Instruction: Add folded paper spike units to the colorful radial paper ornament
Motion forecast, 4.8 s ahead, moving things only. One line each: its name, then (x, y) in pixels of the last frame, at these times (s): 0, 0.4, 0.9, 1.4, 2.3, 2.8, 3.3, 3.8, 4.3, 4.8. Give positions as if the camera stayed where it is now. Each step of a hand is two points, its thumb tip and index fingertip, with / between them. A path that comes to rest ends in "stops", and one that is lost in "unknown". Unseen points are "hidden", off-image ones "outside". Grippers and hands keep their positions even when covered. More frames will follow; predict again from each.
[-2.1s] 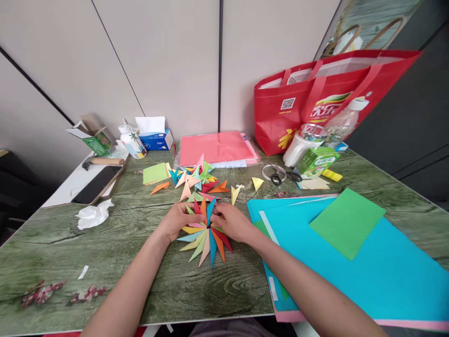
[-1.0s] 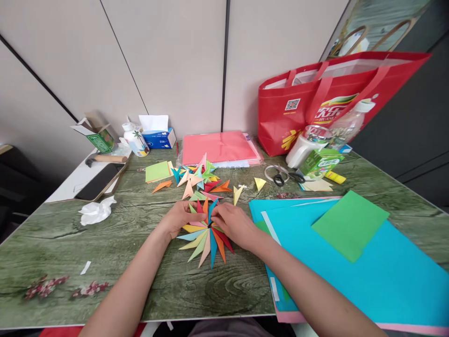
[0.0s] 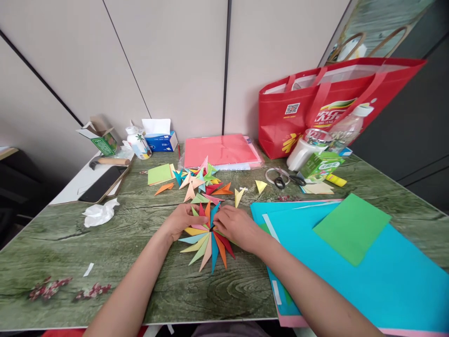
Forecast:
peach folded paper spike: (197, 183) (197, 183) (197, 183) (197, 183) (197, 183) (197, 183) (197, 183) (208, 175) (239, 197) (225, 207)
left hand: (211, 224)/(207, 216) (211, 223)/(207, 216) (211, 222)/(206, 215) (210, 221)/(207, 214) (206, 213)/(204, 212) (210, 222)/(211, 215) (210, 225)/(206, 223) (209, 225)/(208, 223) (210, 224)/(206, 222) (214, 233)/(208, 227)
right hand: (215, 223)/(217, 226) (221, 215)/(221, 217) (220, 215)/(222, 220) (227, 205)/(226, 207) (228, 202)/(228, 195) (222, 210)/(219, 202) (223, 188)/(219, 187) (215, 176)/(214, 179) (244, 193)/(242, 191) (227, 206)/(230, 193)

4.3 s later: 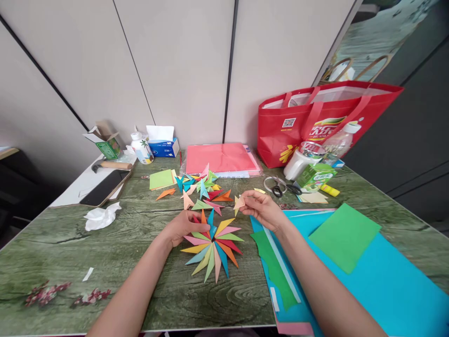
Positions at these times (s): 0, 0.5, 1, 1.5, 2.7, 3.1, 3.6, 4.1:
peach folded paper spike: (240, 203) (226, 212) (227, 222) (224, 217) stops
left hand: (212, 228)/(208, 227) (215, 237)/(209, 232) (215, 237)/(208, 233) (215, 237)/(208, 231) (215, 234)/(210, 228) (214, 236)/(210, 230) (215, 237)/(213, 229) (215, 233)/(214, 225)
right hand: (245, 199)/(243, 197) (229, 212)/(231, 199) (225, 222)/(227, 205) (222, 216)/(224, 218) (225, 211)/(224, 215) (223, 213)/(224, 218) (221, 220)/(220, 221) (220, 220)/(220, 217)

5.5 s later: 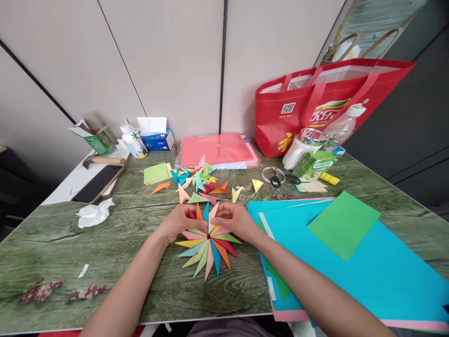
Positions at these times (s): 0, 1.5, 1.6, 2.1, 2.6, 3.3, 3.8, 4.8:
colorful radial paper ornament: (208, 238) (210, 238) (210, 238) (211, 238) (211, 238) (212, 233) (217, 234) (207, 236)
peach folded paper spike: (213, 215) (214, 216) (215, 216) (216, 216) (215, 215) (213, 213) (211, 216) (202, 220)
left hand: (208, 227)/(205, 222) (209, 228)/(203, 223) (210, 228)/(203, 223) (210, 229)/(203, 224) (211, 228)/(204, 224) (209, 219)/(205, 218) (205, 223)/(206, 219) (205, 211)/(203, 210)
right hand: (211, 222)/(211, 217) (209, 226)/(216, 226) (208, 226)/(217, 225) (210, 224)/(218, 225) (212, 229)/(215, 227) (225, 225)/(221, 203) (223, 211)/(220, 205) (268, 185)/(259, 180)

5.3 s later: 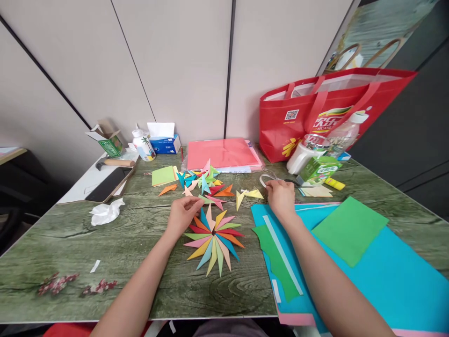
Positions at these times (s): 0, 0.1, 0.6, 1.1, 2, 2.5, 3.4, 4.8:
white tape roll: (267, 182) (263, 178) (245, 176) (211, 198) (201, 188) (205, 189) (199, 185) (210, 193)
black-handled scissors: (295, 183) (295, 183) (295, 183) (295, 183) (271, 186) (251, 199) (254, 191) (247, 196)
left hand: (206, 202)/(203, 204) (205, 202)/(204, 204) (204, 200)/(205, 199) (208, 207)/(211, 202) (201, 202)/(203, 199) (205, 204)/(208, 199) (196, 197)/(200, 193) (203, 206)/(210, 213)
right hand: (269, 186)/(265, 186) (266, 184)/(263, 182) (249, 189)/(248, 189) (251, 193)/(241, 188) (265, 179)/(266, 186) (241, 195)/(240, 207) (252, 189)/(248, 179) (241, 200)/(238, 191)

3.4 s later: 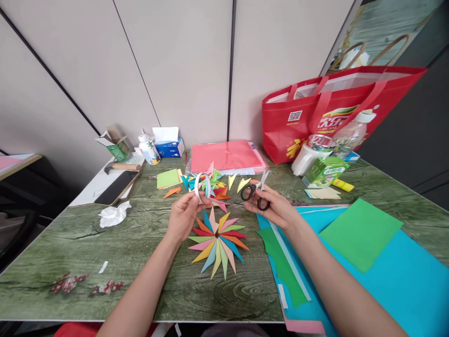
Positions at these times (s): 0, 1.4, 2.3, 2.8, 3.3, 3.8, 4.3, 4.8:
white tape roll: (203, 187) (212, 195) (226, 204) (215, 197) (217, 202) (221, 205) (221, 206) (215, 201)
black-handled scissors: (257, 193) (248, 198) (245, 198) (232, 238) (233, 238) (233, 238) (233, 241) (239, 248)
short white tape piece: hidden hidden hidden hidden hidden hidden (210, 229) (198, 226)
left hand: (200, 199)/(204, 195) (207, 208)/(214, 215) (219, 215)/(222, 225) (209, 206)/(210, 215) (212, 216)/(206, 226) (215, 220)/(210, 228) (214, 224)/(208, 231) (208, 219)/(208, 223)
right hand: (256, 191)/(252, 181) (245, 202)/(241, 193) (240, 204)/(242, 190) (243, 255)/(221, 245) (239, 252)/(222, 247) (235, 255)/(225, 248) (240, 270)/(227, 252) (257, 293)/(229, 256)

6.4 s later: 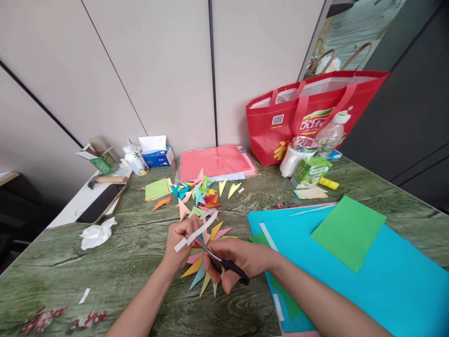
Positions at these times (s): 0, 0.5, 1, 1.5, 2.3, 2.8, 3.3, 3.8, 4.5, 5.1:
white tape roll: (204, 225) (209, 225) (208, 224) (209, 223) (199, 213) (185, 204) (186, 206) (192, 210) (181, 202) (158, 201)
black-handled scissors: (217, 261) (217, 267) (216, 264) (216, 263) (219, 265) (236, 220) (253, 213) (257, 216) stops
short white tape piece: (180, 245) (189, 262) (188, 265) (186, 261) (185, 262) (158, 244) (181, 250) hidden hidden hidden
short white tape piece: hidden hidden hidden hidden (194, 253) (171, 238) (190, 243) (205, 259) (213, 208) (223, 216)
left hand: (197, 239)/(189, 246) (211, 236)/(189, 250) (207, 236)/(187, 249) (206, 234)/(186, 247) (211, 245)/(194, 242) (174, 230)/(187, 221) (194, 221)/(197, 222) (216, 249)/(202, 230) (208, 232)/(193, 222) (178, 208)/(170, 204)
right hand: (234, 305)/(211, 273) (228, 301)/(208, 273) (230, 292)/(210, 272) (222, 287)/(213, 273) (218, 307)/(207, 263) (230, 231)/(228, 213) (259, 219)/(255, 211) (210, 244)/(201, 248) (221, 220)/(218, 210) (228, 212)/(228, 199)

